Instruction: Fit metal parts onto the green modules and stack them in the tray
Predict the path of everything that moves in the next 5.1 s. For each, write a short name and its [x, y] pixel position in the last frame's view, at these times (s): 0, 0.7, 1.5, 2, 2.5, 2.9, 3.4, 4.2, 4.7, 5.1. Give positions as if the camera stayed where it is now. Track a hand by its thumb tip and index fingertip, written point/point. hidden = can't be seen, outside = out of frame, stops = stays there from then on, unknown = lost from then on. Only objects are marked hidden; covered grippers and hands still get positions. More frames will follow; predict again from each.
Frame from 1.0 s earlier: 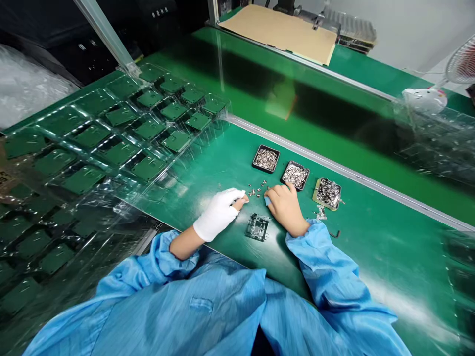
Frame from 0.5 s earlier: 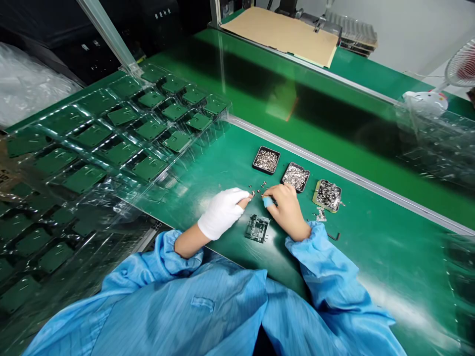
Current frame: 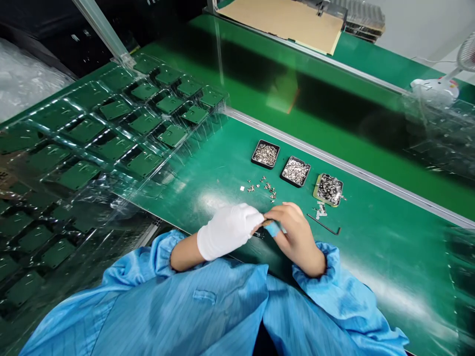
dark green plastic module: [260, 230] [256, 222] [258, 228] [259, 230] [260, 230] [262, 225] [264, 223] stops
left hand: [261, 217]/[255, 222] [260, 236]/[259, 210] [258, 238]/[264, 219] [260, 242]/[266, 222] [258, 239]/[267, 222] [259, 228]/[272, 215] [261, 222]/[274, 214] [262, 228]/[264, 208] [254, 212]/[254, 197] [254, 210]/[255, 201]
right hand: [272, 223]/[263, 219] [281, 230]/[278, 232] [273, 229]/[267, 228] [272, 227]/[268, 228] [273, 226]/[269, 227] [274, 226]/[271, 227] [274, 223]/[270, 224] [299, 216]/[297, 211] [310, 191]/[303, 189] [304, 176]/[297, 175]

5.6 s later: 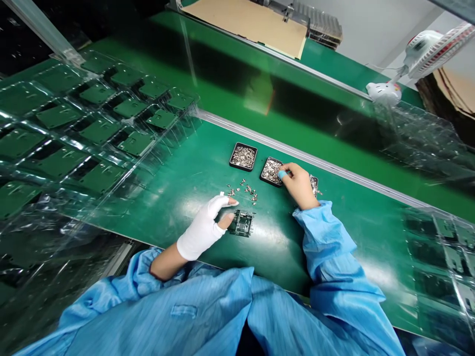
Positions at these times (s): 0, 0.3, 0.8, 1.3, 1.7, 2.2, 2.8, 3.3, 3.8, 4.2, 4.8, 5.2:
dark green plastic module: [242, 223] [242, 223] [242, 223] [242, 223] [242, 223] [241, 223] [245, 231] [241, 237] [248, 225] [245, 225] [247, 227] [247, 229]
black L-shaped hex key: [304, 222] [304, 222] [304, 222] [304, 222] [304, 222] [304, 222] [304, 222] [304, 222] [304, 222] [287, 221] [264, 218] [263, 221]
left hand: [233, 212]/[235, 204] [238, 203]/[242, 204] [254, 211]/[253, 216] [254, 229]/[249, 237] [249, 249]/[236, 251] [249, 241]/[245, 212] [244, 235]/[250, 218] [239, 225]/[239, 228] [246, 238]/[245, 208] [239, 238]/[244, 214] stops
right hand: [283, 173]/[280, 174] [277, 183]/[279, 187] [260, 216]/[255, 216] [256, 236]/[251, 236] [247, 249]/[247, 249] [259, 228]/[257, 232] [261, 227]/[253, 225] [256, 234]/[245, 229] [270, 222]/[265, 222] [291, 224]/[285, 223] [266, 226]/[262, 228] [269, 230]/[262, 231]

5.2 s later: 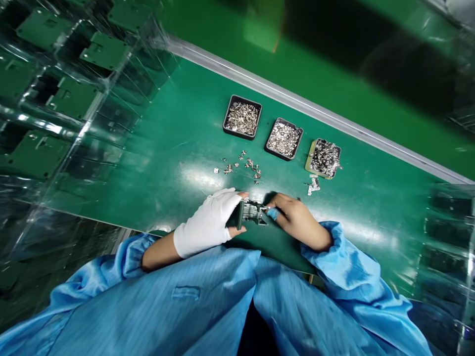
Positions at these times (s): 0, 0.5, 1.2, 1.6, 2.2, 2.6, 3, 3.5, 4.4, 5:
dark green plastic module: [249, 212] [249, 212] [253, 220] [255, 227] [255, 227] [255, 227] [249, 216] [250, 217] [251, 222] [249, 222]
black L-shaped hex key: [269, 207] [272, 207] [296, 202] stops
left hand: [242, 223]/[248, 195] [246, 225]/[248, 198] [251, 234]/[256, 201] [237, 217]/[241, 203] [238, 210]/[240, 203] [253, 218]/[247, 221] [248, 212]/[255, 196] [247, 209]/[258, 202] [253, 205]/[258, 204] [252, 205]/[257, 201]
right hand: [276, 211]/[268, 213] [274, 214]/[267, 212] [318, 194]/[311, 194] [311, 195]/[305, 194] [314, 194]/[309, 195] [270, 234]/[258, 235] [263, 212]/[258, 212] [265, 211]/[258, 210] [262, 211]/[259, 213] [260, 211]/[256, 210]

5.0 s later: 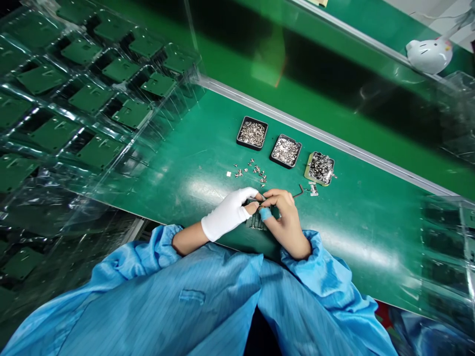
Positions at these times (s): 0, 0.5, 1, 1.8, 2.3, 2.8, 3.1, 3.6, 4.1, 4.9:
dark green plastic module: [256, 218] [260, 217] [252, 220] [311, 187] [398, 139] stops
dark green plastic module: [96, 152] [96, 152] [96, 152] [96, 152] [96, 152] [95, 159] [93, 164] [255, 210] [254, 205] [260, 203]
left hand: [259, 204]/[262, 201] [246, 202]/[243, 182] [240, 203]/[242, 194] [248, 202]/[252, 202] [212, 192]/[213, 191] unknown
right hand: [265, 209]/[262, 208] [268, 223]/[271, 201] [261, 240]/[264, 196] unknown

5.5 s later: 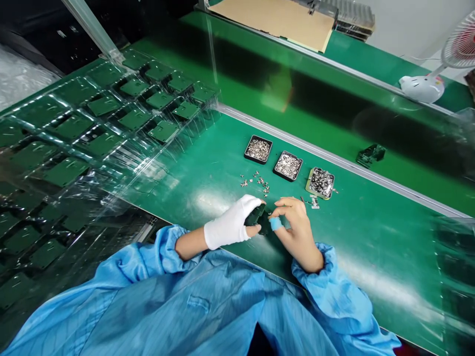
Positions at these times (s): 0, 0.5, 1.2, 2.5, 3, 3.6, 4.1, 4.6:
left hand: [260, 226]/[265, 207] [257, 230]/[262, 210] [260, 218]/[266, 212] [253, 218]/[255, 215] [241, 203]/[246, 193] [245, 200]/[249, 196] [249, 195]/[252, 195] [253, 197]/[256, 197]
right hand: [275, 217]/[272, 219] [270, 221]/[263, 221] [267, 220]/[264, 221] [267, 227]/[257, 216] [307, 202]/[302, 202] [295, 171]/[290, 172] [295, 171]/[290, 172] [292, 170]/[285, 170]

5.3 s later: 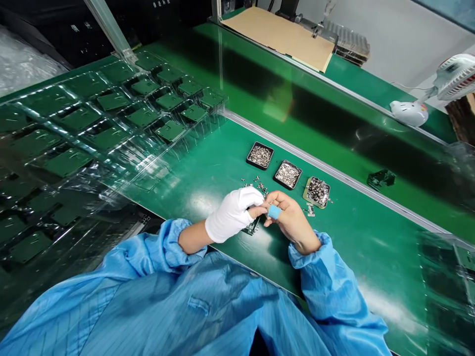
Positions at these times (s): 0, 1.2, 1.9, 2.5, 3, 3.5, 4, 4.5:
dark green plastic module: [252, 225] [249, 219] [254, 224] [252, 230] [254, 221] [248, 215] stops
black L-shaped hex key: [293, 211] [293, 211] [293, 211] [293, 211] [293, 211] [281, 209] [264, 202] [264, 200]
left hand: [268, 205]/[265, 210] [253, 231]/[255, 204] [255, 231]/[258, 216] [252, 216]/[250, 220] [257, 220]/[259, 201] [242, 224]/[249, 203] stops
right hand: [262, 208]/[265, 206] [266, 219]/[264, 222] [270, 223]/[262, 220] [267, 227]/[257, 222] [271, 218]/[266, 217] [283, 221]/[274, 220] [271, 220]/[265, 219] [271, 221]/[264, 221]

